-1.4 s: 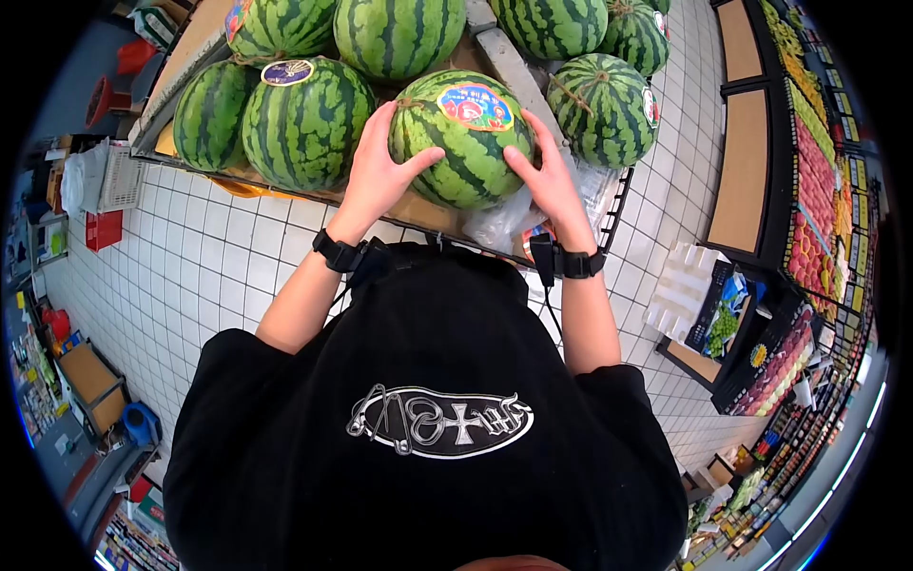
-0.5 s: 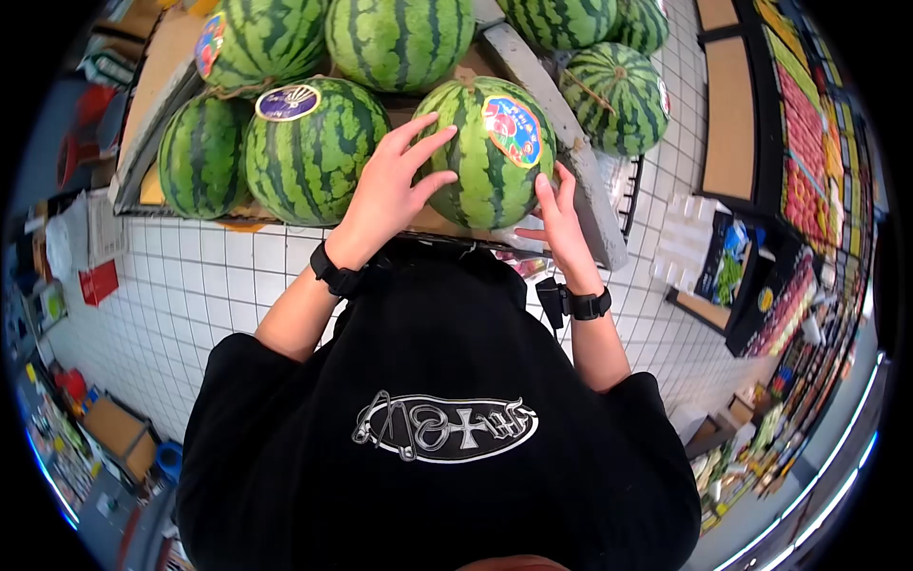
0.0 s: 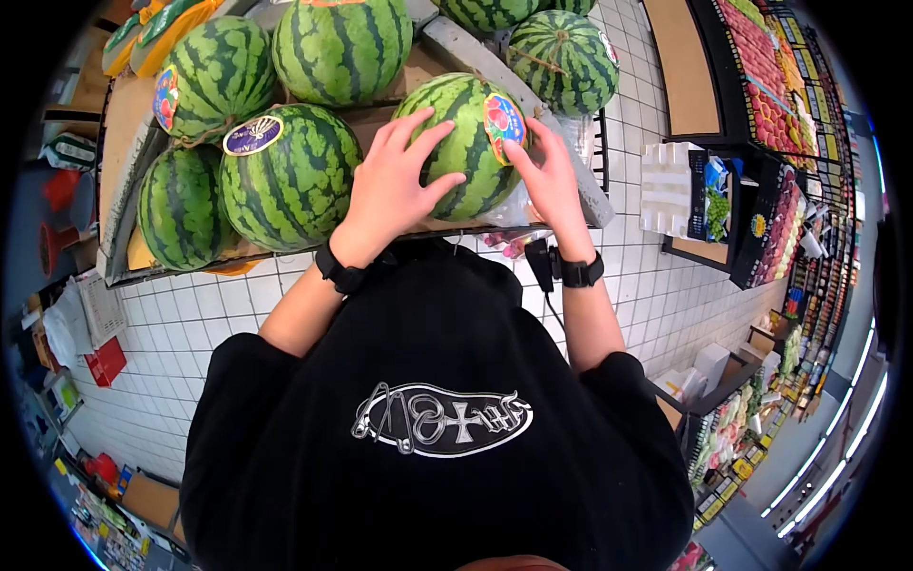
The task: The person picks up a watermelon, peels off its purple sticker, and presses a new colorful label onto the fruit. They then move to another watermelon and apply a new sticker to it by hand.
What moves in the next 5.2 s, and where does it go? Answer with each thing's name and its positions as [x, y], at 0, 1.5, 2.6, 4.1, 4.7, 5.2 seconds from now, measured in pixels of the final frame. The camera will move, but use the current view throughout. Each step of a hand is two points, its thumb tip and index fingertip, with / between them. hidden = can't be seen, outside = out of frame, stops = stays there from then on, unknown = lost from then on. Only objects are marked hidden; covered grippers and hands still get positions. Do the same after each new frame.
colorful oval sticker: [504, 127] [517, 125] [504, 133] [479, 136] [477, 134] [480, 140]
left hand: [454, 177]/[447, 124] [459, 178]/[452, 122] [473, 125]/[467, 134] [450, 130]/[435, 139] [450, 130]/[430, 143] [456, 143]/[416, 157]
right hand: [504, 145]/[527, 120] [529, 125]/[529, 124] [523, 164]/[539, 147] [512, 140]/[511, 146] [507, 136]/[519, 155] [509, 147]/[521, 168]

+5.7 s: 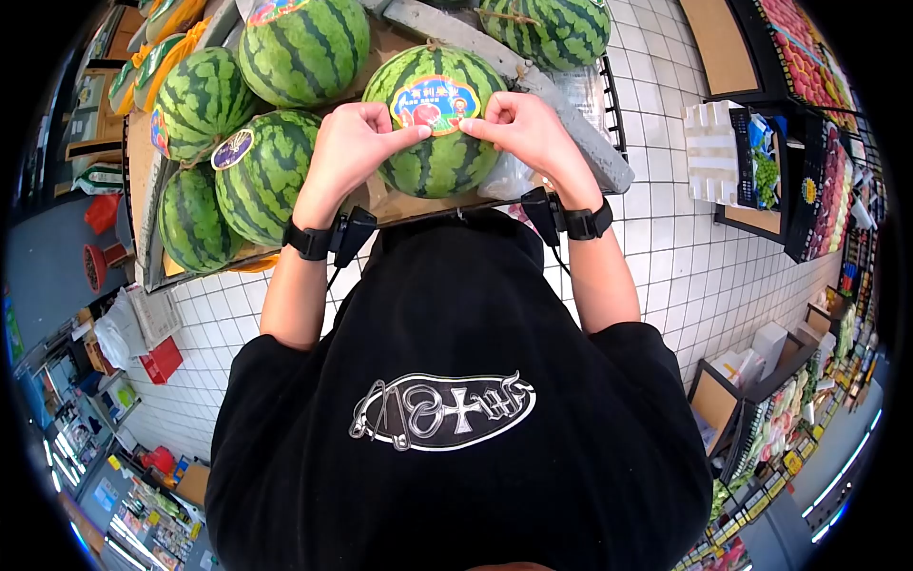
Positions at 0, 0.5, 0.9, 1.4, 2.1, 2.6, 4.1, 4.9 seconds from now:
left hand: [420, 133]/[374, 145] [428, 137]/[375, 150] [427, 124]/[379, 148] [417, 123]/[384, 143] [436, 128]/[385, 141] [432, 123]/[431, 85] [420, 155]/[419, 111] [432, 150]/[427, 115]
right hand: [460, 128]/[495, 135] [449, 129]/[498, 133] [442, 130]/[496, 133] [457, 124]/[493, 135] [453, 94]/[481, 106] [459, 114]/[450, 90] [474, 122]/[468, 93] [459, 146]/[445, 123]

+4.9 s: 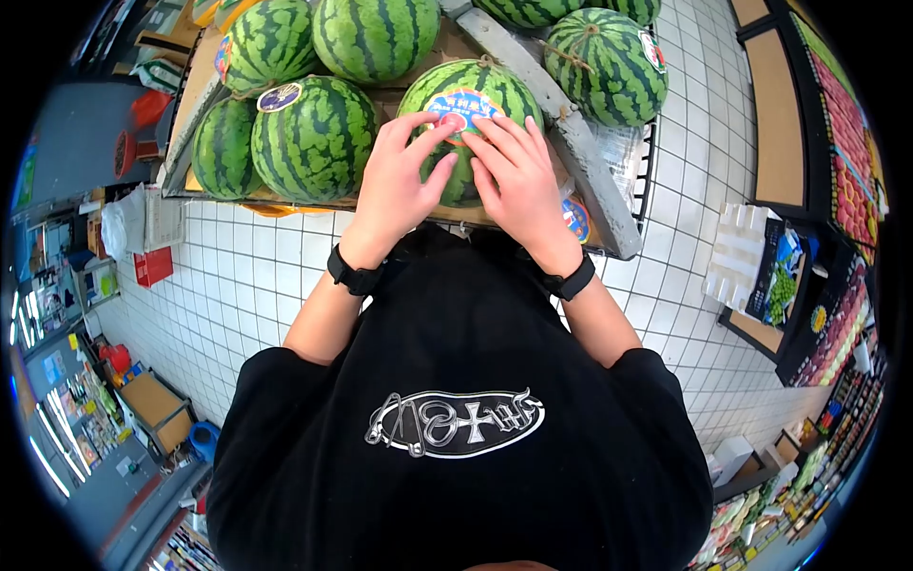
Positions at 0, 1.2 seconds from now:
striped green watermelon: [469, 131] [387, 142]
colorful oval sticker: [465, 116] [406, 127]
left hand: [450, 158]/[455, 124] [244, 176]/[235, 154]
right hand: [476, 162]/[469, 137] [296, 170]/[309, 121]

